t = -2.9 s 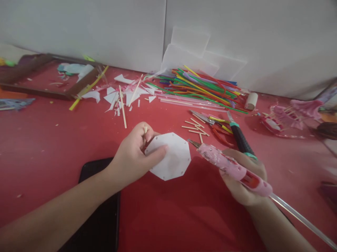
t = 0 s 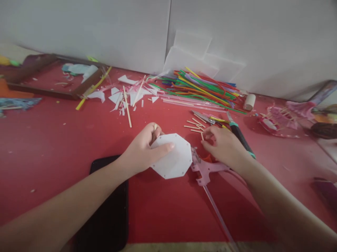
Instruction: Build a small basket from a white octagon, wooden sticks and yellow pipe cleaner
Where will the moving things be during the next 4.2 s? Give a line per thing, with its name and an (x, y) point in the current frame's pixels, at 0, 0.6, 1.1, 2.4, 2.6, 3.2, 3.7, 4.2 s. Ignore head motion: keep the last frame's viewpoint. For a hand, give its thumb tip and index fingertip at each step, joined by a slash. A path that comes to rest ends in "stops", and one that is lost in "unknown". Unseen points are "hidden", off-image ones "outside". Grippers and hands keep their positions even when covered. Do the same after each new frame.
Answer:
white octagon: (172, 156) (168, 152) (169, 153) (173, 153) (171, 147) stops
short wooden stick: (202, 137) (198, 136) (194, 149) (195, 150) (191, 146) (188, 147) stops
short wooden stick: (155, 127) (151, 127) (153, 128) (157, 130) (155, 130) (156, 145) stops
left hand: (174, 144)/(155, 139) (168, 142)/(152, 138) (167, 143)/(155, 140) (172, 153)/(162, 142) (171, 147)/(157, 142) (172, 149)/(165, 156) (174, 152)/(165, 162) (175, 154)/(172, 157)
right hand: (205, 140)/(204, 138) (200, 141)/(198, 137) (198, 151)/(194, 153) (201, 152)/(193, 159) (201, 152)/(195, 161) (196, 153)/(195, 163) (195, 154)/(195, 165) (193, 155)/(192, 164)

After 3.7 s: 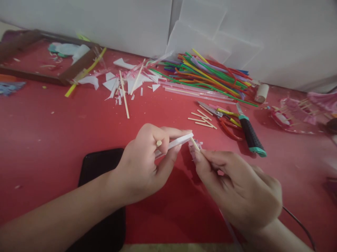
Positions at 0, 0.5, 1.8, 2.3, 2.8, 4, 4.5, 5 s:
white octagon: (174, 143) (173, 144) (162, 129) (166, 132) stops
pink hot glue gun: (195, 150) (195, 150) hidden hidden (228, 162) (230, 163) stops
short wooden stick: (196, 145) (195, 146) (169, 107) (184, 122) stops
short wooden stick: (158, 143) (158, 142) (135, 113) stops
left hand: (177, 148)/(167, 161) (178, 150)/(174, 155) (165, 123)/(144, 120) (169, 132)/(145, 123) (172, 135)/(147, 125) (172, 136)/(147, 125) (173, 137)/(147, 125) (168, 136)/(146, 125)

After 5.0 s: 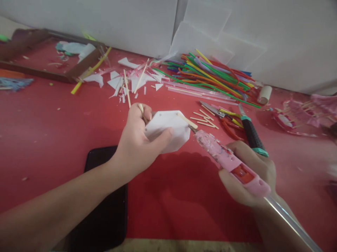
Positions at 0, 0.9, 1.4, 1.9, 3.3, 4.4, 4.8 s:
white octagon: (167, 131) (168, 131) (168, 132) (164, 126) (163, 125) (166, 120) (166, 120)
short wooden stick: (189, 122) (190, 122) (190, 122) (172, 103) (176, 107) (160, 92) (162, 93)
short wooden stick: (141, 109) (142, 110) (141, 109) (135, 109) (134, 107) (132, 112) (132, 113)
left hand: (170, 134)/(149, 122) (170, 132)/(149, 122) (169, 133)/(150, 123) (164, 123)/(141, 115) (164, 124)/(142, 117) (160, 118)/(135, 110) (159, 118)/(135, 111)

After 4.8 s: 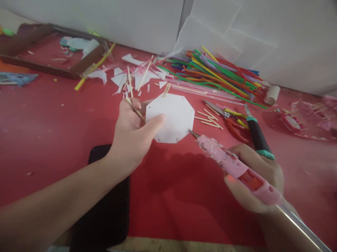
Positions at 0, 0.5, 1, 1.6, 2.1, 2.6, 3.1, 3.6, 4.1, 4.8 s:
white octagon: (170, 118) (170, 118) (174, 127) (186, 141) (176, 134) (178, 150) (176, 150) (177, 151) (178, 153) (174, 136)
pink hot glue gun: (237, 169) (235, 167) (205, 160) (206, 160) stops
short wooden stick: (167, 90) (168, 95) (184, 106) (176, 105) (171, 104) (190, 124) (191, 124) (193, 127) (194, 126) (175, 103)
short wooden stick: (135, 110) (135, 109) (144, 112) (167, 136) (224, 120) (212, 135) (208, 138) (208, 139) (208, 141) (192, 108)
left hand: (163, 116)/(138, 108) (163, 118)/(139, 110) (173, 125)/(150, 114) (180, 147)/(172, 131) (178, 124)/(176, 115) (185, 138)/(184, 132) (184, 138)/(185, 131) (184, 139)/(186, 134) (186, 142)/(188, 137) (176, 125)/(177, 119)
right hand: (229, 171)/(230, 168) (227, 168)/(229, 168) (221, 165)/(209, 150) (166, 139)/(171, 136) (240, 120)/(237, 116) (220, 140)/(224, 131) (217, 140)/(217, 136) (218, 143)/(214, 138) (215, 143)/(211, 138) (236, 126)/(238, 108)

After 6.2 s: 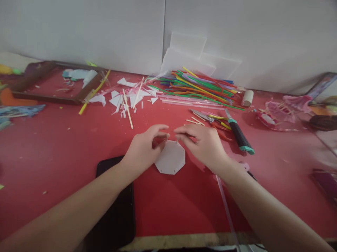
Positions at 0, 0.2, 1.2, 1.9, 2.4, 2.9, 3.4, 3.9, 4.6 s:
short wooden stick: (197, 121) (197, 121) (197, 121) (189, 131) (187, 143) (186, 144) (186, 145) (186, 148) (189, 147)
left hand: (166, 142)/(167, 130) (166, 144)/(167, 130) (169, 150)/(166, 129) (169, 150)/(166, 129) (170, 152)/(167, 132) stops
right hand: (181, 135)/(173, 133) (183, 137)/(174, 137) (200, 123)/(195, 118) (192, 128)/(188, 119) (192, 141)/(189, 139) (191, 143)/(187, 143) (192, 143)/(185, 142) (193, 147)/(187, 149) (194, 146)/(190, 147)

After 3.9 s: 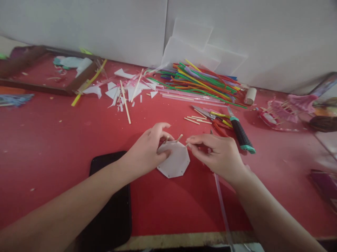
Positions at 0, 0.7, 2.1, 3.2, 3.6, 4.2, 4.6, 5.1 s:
short wooden stick: (179, 139) (180, 138) (170, 136) stops
short wooden stick: (187, 145) (190, 144) (181, 135) stops
short wooden stick: (205, 122) (205, 122) (202, 122) (193, 144) stops
left hand: (171, 150)/(171, 129) (171, 149)/(172, 130) (165, 150)/(163, 131) (172, 172)/(172, 129) (172, 173)/(173, 134) stops
right hand: (193, 144)/(187, 146) (195, 144)/(190, 145) (207, 121)/(201, 119) (199, 145)/(197, 144) (198, 145)/(196, 144) (197, 145)/(196, 146) (197, 146)/(195, 147) (195, 147)/(193, 148)

